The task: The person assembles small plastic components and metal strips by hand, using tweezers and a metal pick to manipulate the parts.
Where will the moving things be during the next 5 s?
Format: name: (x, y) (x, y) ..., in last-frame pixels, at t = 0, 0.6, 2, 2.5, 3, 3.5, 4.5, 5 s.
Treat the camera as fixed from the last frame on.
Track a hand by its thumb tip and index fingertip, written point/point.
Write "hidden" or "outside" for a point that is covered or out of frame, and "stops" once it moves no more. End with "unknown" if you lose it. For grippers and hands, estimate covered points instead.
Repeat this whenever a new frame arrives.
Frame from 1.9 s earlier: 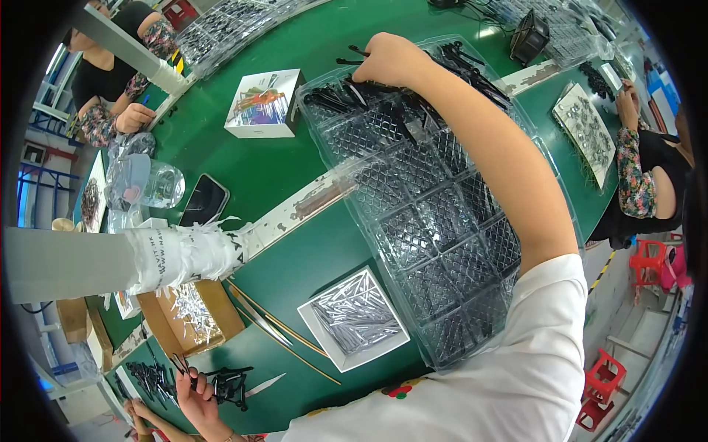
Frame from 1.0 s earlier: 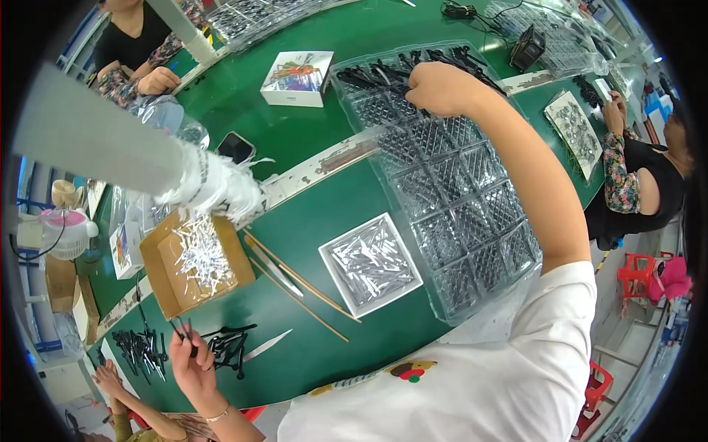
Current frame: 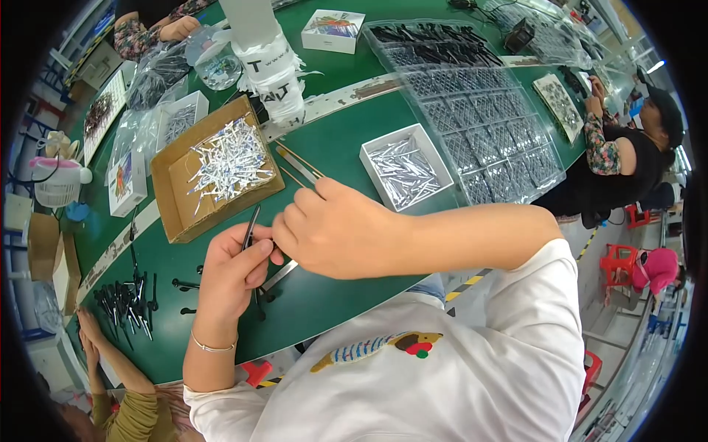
small bunch of black plastic parts: (251, 234) (205, 236) (271, 238) (309, 248) (409, 54) hidden hidden hidden
handful of black plastic parts: (259, 296) (259, 296) (259, 296) (259, 296) (231, 266) (224, 270) (196, 280) (215, 267)
left hand: (266, 241)/(275, 235) (198, 222)/(217, 237) (276, 249)/(298, 244) (303, 270)/(306, 223) (267, 304)/(236, 262) (223, 279)/(218, 259) (197, 250)/(208, 257) (219, 245)/(227, 256)
right hand: (312, 239)/(304, 222) (415, 60)/(426, 64) (424, 64)/(418, 51) (358, 246)/(362, 235) (410, 57)/(424, 60) (375, 100)/(391, 98) (298, 197)/(300, 188) (420, 53)/(430, 59)

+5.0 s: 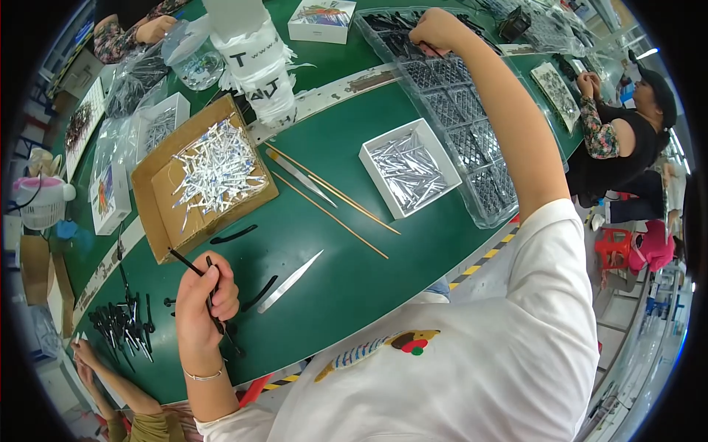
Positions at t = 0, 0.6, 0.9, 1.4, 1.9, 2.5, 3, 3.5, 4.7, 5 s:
handful of black plastic parts: (210, 290) (247, 287) (324, 294) (278, 327) (274, 337) (452, 61) (426, 78) (428, 68) hidden hidden
curved black plastic part: hidden hidden (210, 290) (210, 290) (210, 290) (210, 290) (210, 290) (210, 290) (210, 290) (230, 292)
pair of black plastic parts: hidden hidden (200, 349) (200, 349) (200, 349) (200, 349) (200, 349) (200, 349) (211, 337) (204, 332)
left hand: (212, 264)/(222, 275) (249, 265)/(268, 275) (329, 297)/(338, 298) (258, 227)/(326, 251) (206, 239)/(290, 223) (185, 296)/(211, 279) (204, 297)/(222, 284) (181, 334)/(177, 321) (210, 339)/(202, 320) (204, 331)/(201, 327)
right hand: (417, 41)/(428, 47) (416, 45)/(417, 43) (358, 259)/(331, 234) (338, 271)/(324, 264) (302, 290)/(274, 288) (452, 70)/(457, 75) (427, 73)/(454, 79) (427, 75)/(437, 73) (252, 268)/(253, 249) (224, 278)/(221, 279)

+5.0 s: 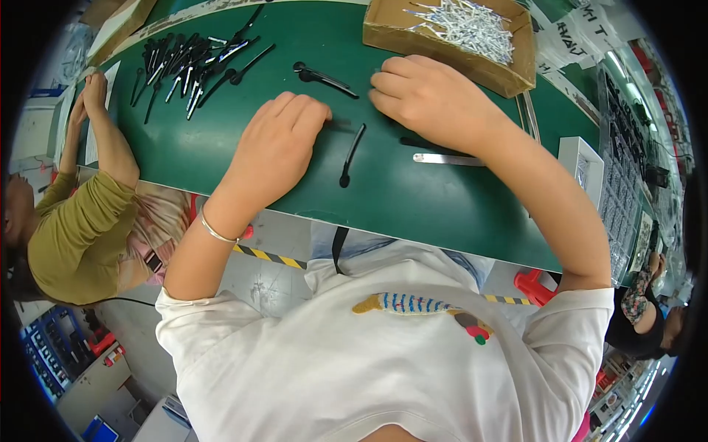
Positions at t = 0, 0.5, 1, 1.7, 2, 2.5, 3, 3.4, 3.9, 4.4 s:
curved black plastic part: (447, 80) (447, 80) (447, 80) (443, 78) (443, 86) (501, 99) (617, 188) (629, 156) hidden hidden
curved black plastic part: (418, 144) (421, 140) (489, 111) (473, 92) (456, 90) (501, 100) (615, 188) (629, 155) hidden hidden
curved black plastic part: (400, 116) (434, 153) (490, 111) (473, 92) (456, 90) (501, 99) (618, 188) (630, 156) hidden hidden
curved black plastic part: (352, 156) (352, 156) (352, 156) (355, 125) (357, 105) (305, 59) (346, 83) (523, 138) (549, 153) hidden
pair of black plastic parts: (334, 122) (358, 148) (288, 106) (317, 118) (327, 112) (300, 65) (334, 84) (500, 131) (525, 151) (559, 201)
pair of black plastic parts: (324, 80) (324, 80) (324, 80) (324, 80) (324, 80) (322, 81) (344, 91) (492, 130) (517, 150) (552, 213)
left hand: (315, 125)/(320, 117) (349, 156)/(340, 145) (303, 77)/(327, 98) (344, 135)/(344, 130) (351, 103)/(373, 98) (318, 83)/(322, 58) (350, 99)/(343, 99) (504, 126)/(492, 139) (531, 152)/(519, 164) (566, 202)/(556, 216)
right hand: (401, 101)/(395, 98) (439, 152)/(436, 139) (502, 101)/(485, 105) (463, 98)/(459, 87) (464, 95)/(469, 91) (499, 98)/(489, 111) (598, 179)/(593, 174) (623, 152)/(626, 157) (643, 166)/(645, 163) (568, 239)/(575, 229)

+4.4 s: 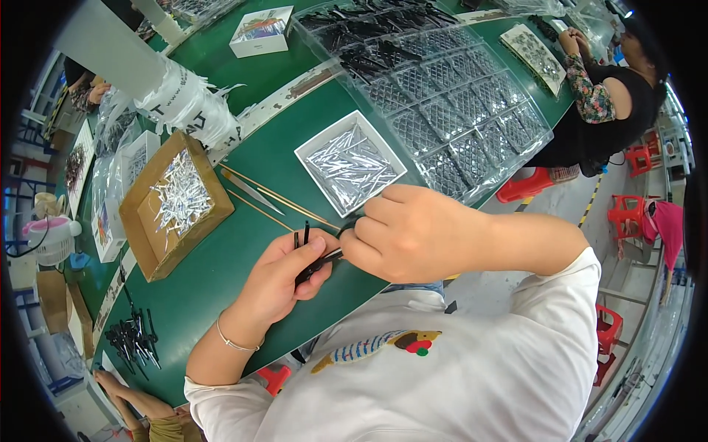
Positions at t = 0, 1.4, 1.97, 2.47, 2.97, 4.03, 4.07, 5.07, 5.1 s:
pair of black plastic parts: (306, 254) (245, 267) (242, 251) (242, 280) (240, 283) (256, 273) (258, 272) (219, 286) (218, 286)
pair of black plastic parts: (321, 262) (348, 210) (301, 238) (288, 227) (272, 232) (289, 232) (291, 228) (289, 273) (289, 274)
left hand: (322, 238)/(335, 251) (236, 232)/(285, 269) (231, 247)/(300, 266) (271, 263)/(296, 270) (271, 270)/(295, 272) (236, 255)/(277, 260) (237, 253)/(275, 258) (210, 292)/(236, 287) (210, 293)/(236, 287)
right hand: (372, 248)/(366, 236) (374, 215)/(349, 198) (343, 223)/(310, 209) (288, 219)/(272, 220) (270, 209)/(252, 234) (274, 254)/(257, 231) (275, 251)/(256, 232) (251, 281)/(249, 270) (252, 283)/(249, 271)

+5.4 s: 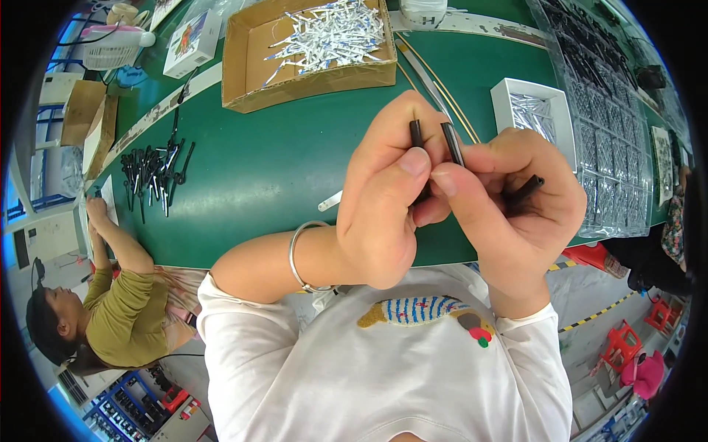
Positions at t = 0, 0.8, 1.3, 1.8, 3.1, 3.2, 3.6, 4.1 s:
pair of black plastic parts: (417, 149) (416, 153) (413, 149) (428, 144) (495, 170) (496, 169) (497, 166) (501, 162)
pair of black plastic parts: (523, 191) (521, 189) (520, 188) (571, 197) (565, 180) (568, 183) (570, 187) (528, 188)
left hand: (415, 146)/(427, 165) (417, 150)/(429, 174) (415, 147)/(428, 172) (443, 113)/(436, 149) (479, 187)/(482, 183) (482, 187)/(483, 180) (475, 184)/(482, 175) (526, 167)/(518, 210)
right hand: (443, 174)/(469, 163) (447, 180)/(464, 168) (445, 180)/(467, 169) (562, 201)/(558, 185) (508, 178)/(511, 164) (510, 179)/(514, 167) (506, 173)/(508, 170) (521, 174)/(514, 144)

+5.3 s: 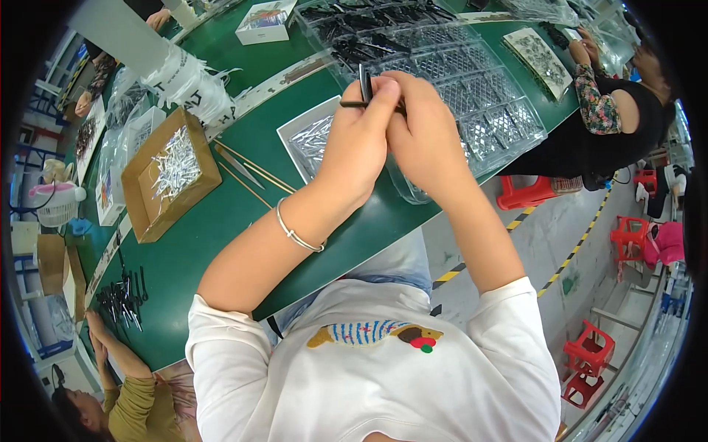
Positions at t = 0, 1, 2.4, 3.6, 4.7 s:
large pile of black plastic parts: (122, 299) (122, 299) (122, 299) (125, 298) (135, 292)
pair of black plastic parts: (364, 94) (420, 146) hidden hidden hidden
left hand: (392, 80)/(398, 87) (432, 162)/(434, 152) (328, 35)/(338, 26) (115, 291)/(100, 293) (113, 295)/(103, 291)
right hand: (390, 110)/(385, 84) (443, 153)/(443, 143) (402, 45)/(418, 48) (136, 272)/(123, 271) (149, 268)/(134, 266)

